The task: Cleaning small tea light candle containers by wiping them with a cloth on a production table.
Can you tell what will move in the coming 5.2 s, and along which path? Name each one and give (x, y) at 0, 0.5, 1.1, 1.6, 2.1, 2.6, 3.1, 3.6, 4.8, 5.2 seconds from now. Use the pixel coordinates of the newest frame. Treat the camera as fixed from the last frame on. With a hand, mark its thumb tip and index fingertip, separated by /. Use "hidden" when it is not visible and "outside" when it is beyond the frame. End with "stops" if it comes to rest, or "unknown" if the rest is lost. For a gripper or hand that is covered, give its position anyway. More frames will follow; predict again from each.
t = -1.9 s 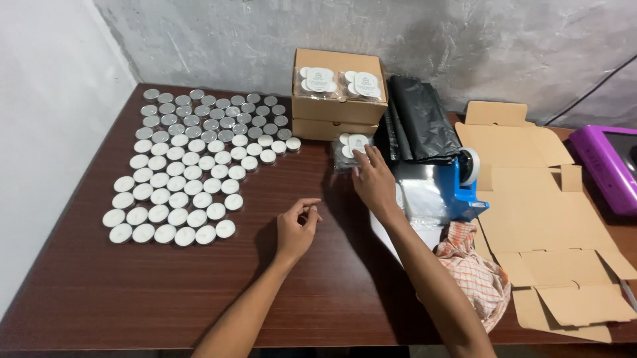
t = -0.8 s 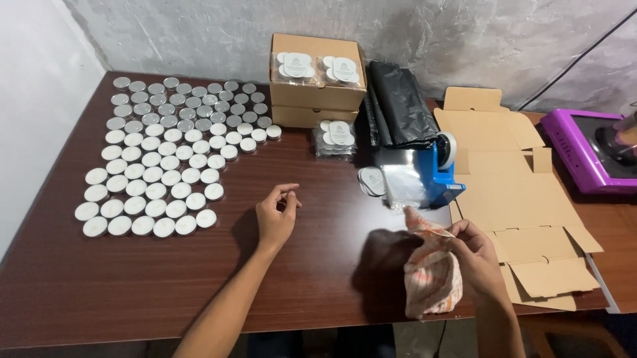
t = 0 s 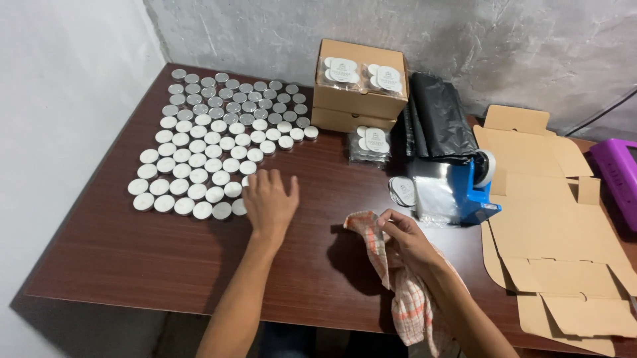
orange and white checkered cloth: (406, 288) (413, 282) (416, 282) (419, 273) (421, 273) (419, 272) (417, 272) stops
white tea light candle: (246, 182) (246, 182) (274, 178) (364, 210) (366, 214) stops
left hand: (293, 179)/(279, 178) (262, 190)/(244, 189) (279, 186)/(264, 176) (368, 220)/(360, 202) (368, 227)/(364, 205) (367, 231)/(361, 213) (365, 231)/(359, 212) (365, 233)/(361, 212) (365, 229)/(361, 205) (366, 229)/(362, 206)
right hand: (378, 226)/(379, 233) (370, 220)/(370, 219) (374, 214)/(374, 212) (376, 213)/(366, 202) (372, 223)/(369, 208) (368, 232)/(363, 212) (369, 226)/(367, 215) (364, 230)/(362, 215) (373, 222)/(367, 204) (373, 222)/(366, 203)

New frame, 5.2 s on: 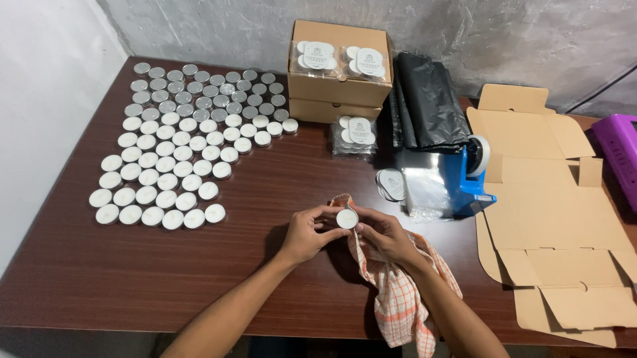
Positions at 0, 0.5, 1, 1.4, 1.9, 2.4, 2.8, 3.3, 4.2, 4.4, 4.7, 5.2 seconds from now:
right hand: (357, 223)/(349, 203) (355, 230)/(348, 210) (351, 230)/(346, 212) (354, 230)/(348, 219) (354, 229)/(348, 216) (359, 220)/(354, 204) (356, 222)/(350, 212) (354, 223)/(348, 207) (358, 222)/(353, 216) (354, 230)/(349, 214) stops

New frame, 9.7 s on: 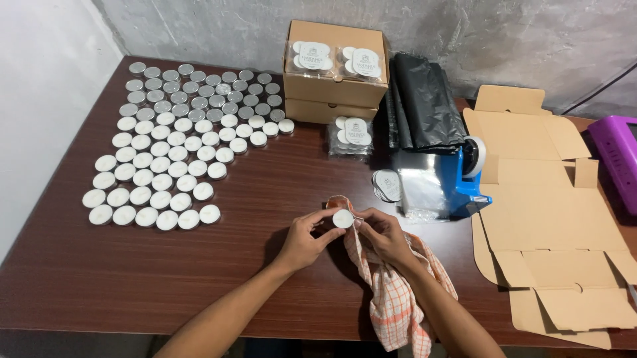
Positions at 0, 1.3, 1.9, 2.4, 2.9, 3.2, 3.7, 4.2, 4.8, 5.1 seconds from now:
left hand: (345, 230)/(342, 209) (344, 232)/(341, 209) (343, 231)/(341, 209) (341, 229)/(332, 200) (345, 227)/(342, 206) stops

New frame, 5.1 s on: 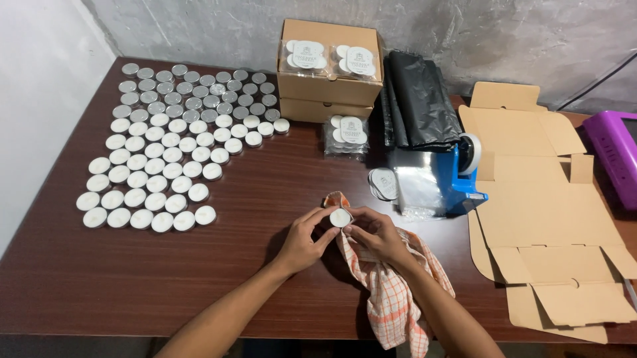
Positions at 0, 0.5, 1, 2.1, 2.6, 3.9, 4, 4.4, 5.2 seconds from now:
right hand: (345, 230)/(343, 213) (350, 222)/(348, 214) (348, 227)/(348, 209) (345, 226)/(343, 211) (349, 221)/(344, 212) (345, 227)/(341, 211) (347, 224)/(343, 215) (349, 222)/(346, 216) (348, 218)/(343, 198)

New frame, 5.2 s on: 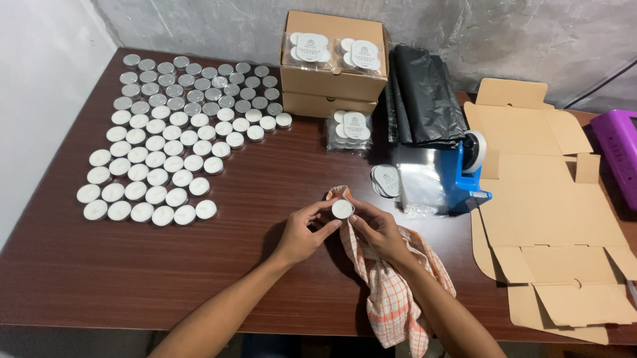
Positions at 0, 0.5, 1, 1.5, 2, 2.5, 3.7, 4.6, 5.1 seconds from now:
left hand: (341, 223)/(338, 200) (341, 222)/(340, 201) (340, 223)/(340, 203) (340, 222)/(342, 198) (320, 214)/(335, 194) (342, 225)/(340, 201) (337, 220)/(338, 201) stops
right hand: (351, 214)/(345, 195) (348, 220)/(344, 204) (352, 215)/(348, 208) (351, 219)/(344, 199) (354, 218)/(348, 199) (349, 222)/(345, 201) (350, 221)/(346, 203) (349, 225)/(345, 209) (353, 218)/(348, 211)

